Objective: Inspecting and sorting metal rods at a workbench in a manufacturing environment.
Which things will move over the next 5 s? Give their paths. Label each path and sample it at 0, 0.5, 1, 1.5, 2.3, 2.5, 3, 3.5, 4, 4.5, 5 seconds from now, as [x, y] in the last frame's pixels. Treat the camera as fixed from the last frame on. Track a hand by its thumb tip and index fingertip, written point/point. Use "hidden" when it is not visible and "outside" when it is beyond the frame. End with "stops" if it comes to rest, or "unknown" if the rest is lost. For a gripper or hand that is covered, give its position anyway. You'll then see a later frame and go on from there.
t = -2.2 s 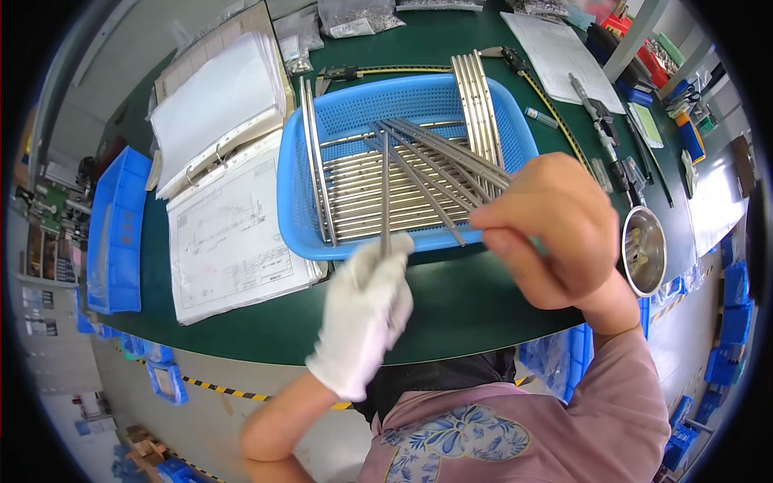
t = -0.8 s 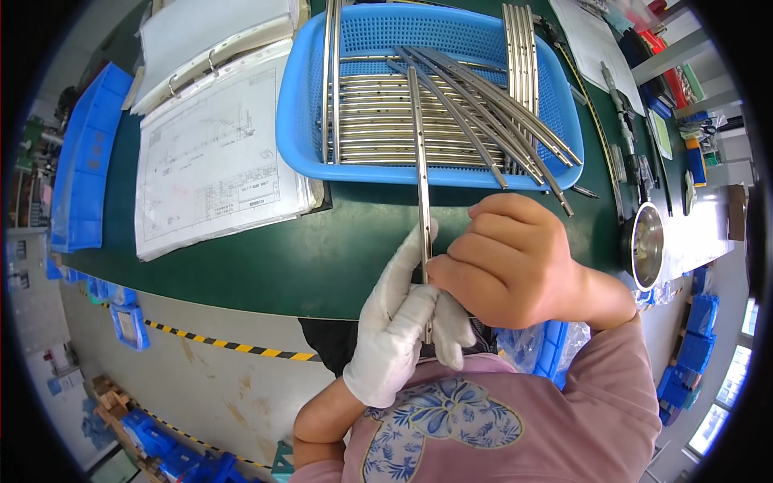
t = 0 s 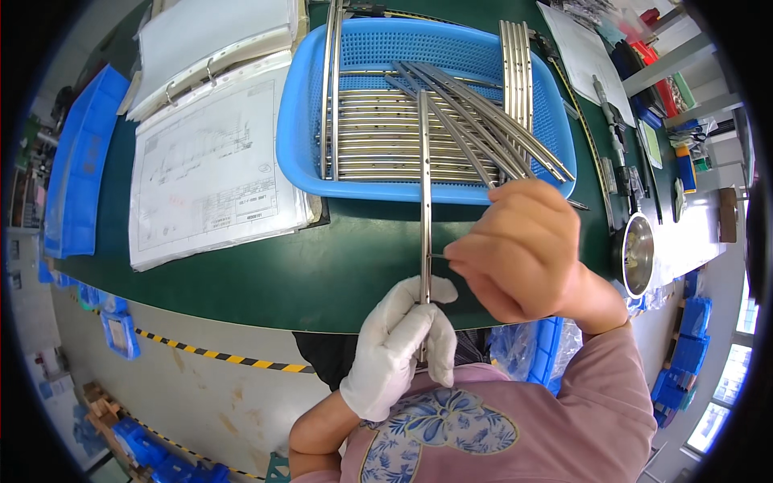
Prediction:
thin metal gauge pin: [438, 256] [437, 223] [447, 235] [445, 225] [442, 210] [478, 198] [587, 161] [623, 134] [593, 114] [547, 127] [437, 231]
single steel rod: [426, 223] [423, 234] [423, 247] [424, 251] [416, 275] [413, 275] [419, 207] [496, 138] hidden hidden hidden
pair of steel rods: [330, 88] [330, 88] [330, 88] [330, 88] [330, 88] [330, 88] [330, 88] [330, 88] [317, 96] [254, 182] [387, 223]
left hand: [427, 305]/[448, 286] [428, 320]/[445, 312] [416, 337]/[432, 337] [414, 343]/[431, 341] [396, 365]/[413, 366] [393, 365]/[410, 365] [428, 252]/[437, 273] [495, 137]/[486, 164] [325, 54]/[327, 46] [198, 229]/[198, 230] [424, 307]/[430, 260]
right hand: [470, 258]/[468, 247] [462, 228]/[464, 218] [467, 234]/[473, 224] [454, 228]/[456, 215] [463, 213]/[468, 202] [456, 219]/[456, 209] [602, 170]/[618, 159] [634, 147]/[654, 135] [613, 135]/[627, 121] [567, 142]/[581, 130] [467, 234]/[467, 222]

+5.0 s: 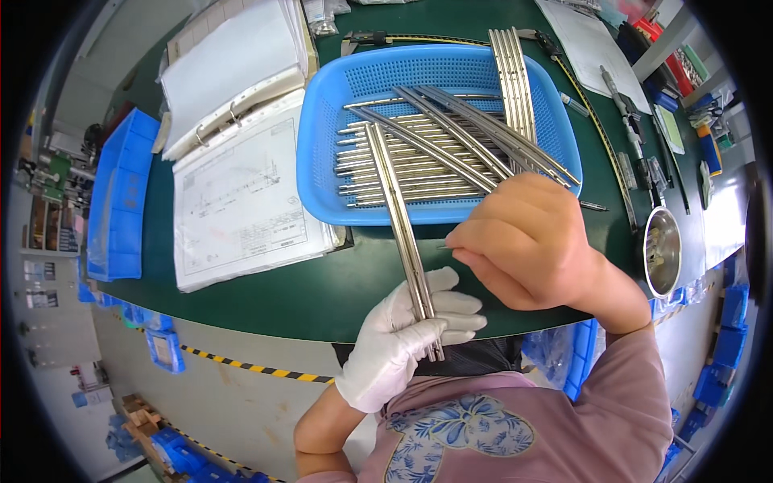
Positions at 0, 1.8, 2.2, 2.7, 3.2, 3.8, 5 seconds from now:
pair of steel rods: [406, 242] [432, 223] [435, 235] [436, 238] [441, 251] [442, 254] [448, 258]
left hand: [440, 317]/[448, 273] [461, 309]/[464, 251] [466, 316]/[466, 265] [465, 325]/[466, 270] [466, 338]/[454, 277] [465, 341]/[458, 278] [465, 348]/[456, 287]
right hand: [472, 249]/[468, 238] [472, 290]/[469, 283] [490, 279]/[488, 267] [477, 278]/[471, 273] [469, 240]/[468, 235] [481, 247]/[474, 238] [472, 236]/[473, 226]

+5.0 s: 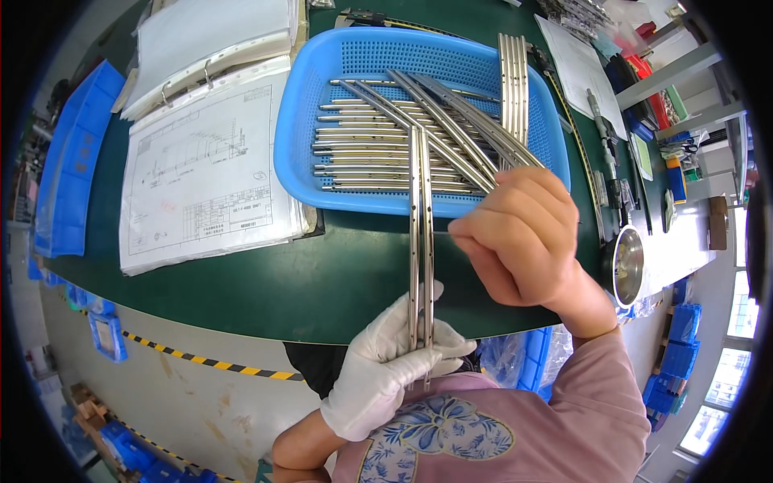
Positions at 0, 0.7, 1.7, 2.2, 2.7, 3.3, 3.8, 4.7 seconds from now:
thin metal gauge pin: [442, 233] hidden hidden hidden [438, 222] hidden hidden [432, 262]
pair of steel rods: [422, 256] [420, 265] [419, 282] [421, 281] [426, 280] [421, 275] stops
left hand: [443, 352]/[430, 287] [435, 357]/[429, 296] [420, 377]/[423, 317] [423, 374]/[424, 317] [423, 371]/[422, 314] [428, 365]/[430, 314] [430, 364]/[430, 308] [430, 358]/[429, 300]
right hand: [462, 234]/[470, 224] [452, 236]/[453, 230] [448, 224]/[447, 217] [443, 213]/[448, 205] [450, 225]/[451, 220] [440, 211]/[440, 209] [434, 241]/[437, 239] [448, 251]/[445, 253]

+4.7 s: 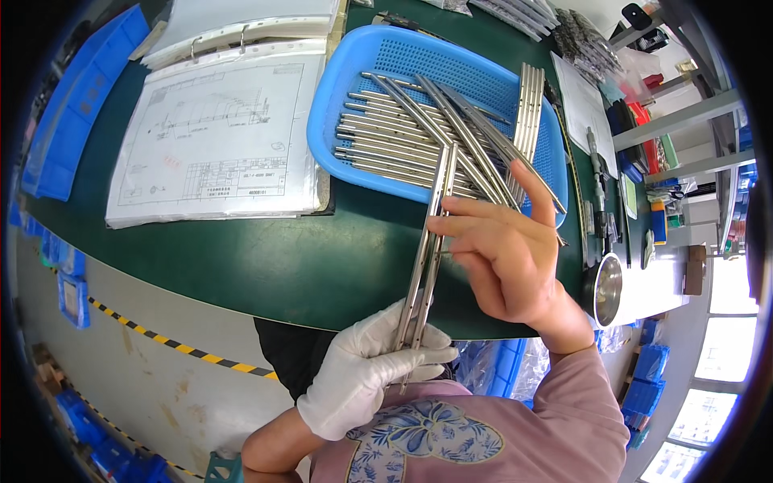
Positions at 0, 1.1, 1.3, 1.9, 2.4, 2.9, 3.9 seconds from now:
pair of steel rods: [425, 266] [433, 255] [435, 240] [438, 219] [437, 222] [439, 224] [411, 219]
left hand: [426, 351]/[426, 296] [435, 335]/[436, 289] [439, 322]/[438, 271] [433, 320]/[436, 275] [437, 331]/[440, 288] [437, 346]/[439, 276] [398, 297]/[399, 242]
right hand: [461, 244]/[459, 245] [459, 239]/[461, 244] [452, 262]/[456, 268] [438, 256]/[442, 258] [449, 271]/[455, 283] [445, 281]/[454, 290] [490, 268]/[496, 272]

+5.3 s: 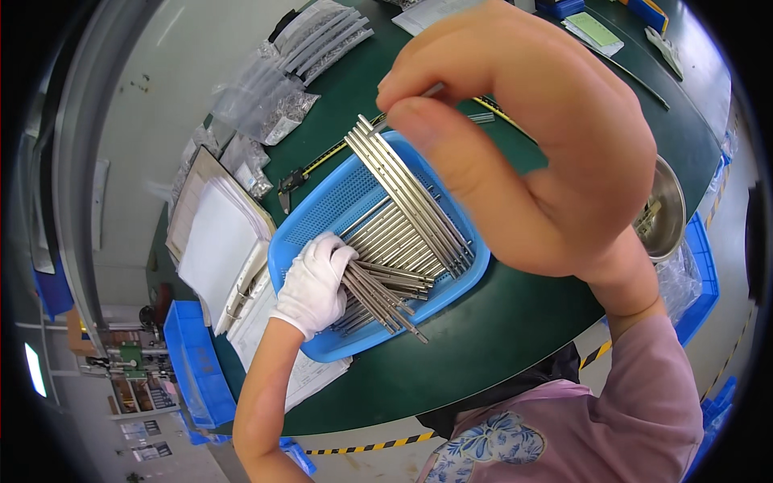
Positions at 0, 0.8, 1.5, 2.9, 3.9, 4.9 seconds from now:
thin metal gauge pin: [405, 106] [371, 135] [355, 226] hidden [408, 354] [429, 376]
bunch of steel rods: [411, 197] [380, 211] [346, 353] [418, 355] [425, 362] [423, 359]
left hand: [340, 278]/[353, 253] [375, 188]/[377, 180] [361, 357]/[379, 361] [450, 381]/[452, 353] [453, 398]/[448, 360] [452, 393]/[447, 355]
right hand: [435, 105]/[418, 86] [418, 128]/[407, 115] [387, 207]/[372, 204] [397, 322]/[383, 325] [414, 343]/[404, 345] [437, 371]/[428, 370]

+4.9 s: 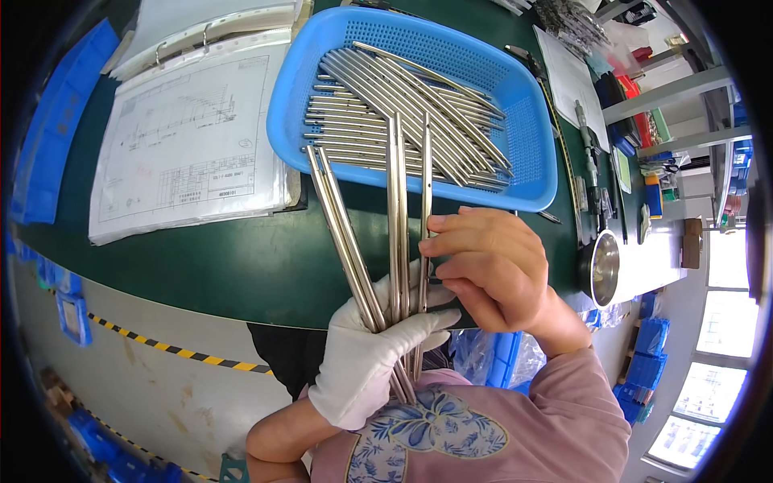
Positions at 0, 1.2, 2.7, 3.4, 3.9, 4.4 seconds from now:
thin metal gauge pin: [435, 278] hidden hidden [409, 180] [409, 210] [409, 242]
bunch of steel rods: [389, 260] [380, 249] [393, 224] [364, 256] [367, 257] [366, 275]
left hand: [435, 315]/[423, 270] [433, 304]/[420, 249] [440, 225]/[446, 212] [397, 289]/[397, 255] [401, 298]/[400, 263] [396, 320]/[395, 284]
right hand: [444, 277]/[448, 269] [444, 292]/[450, 285] [445, 338]/[444, 335] [434, 179]/[431, 174] [418, 187]/[420, 177] [426, 239]/[432, 225]

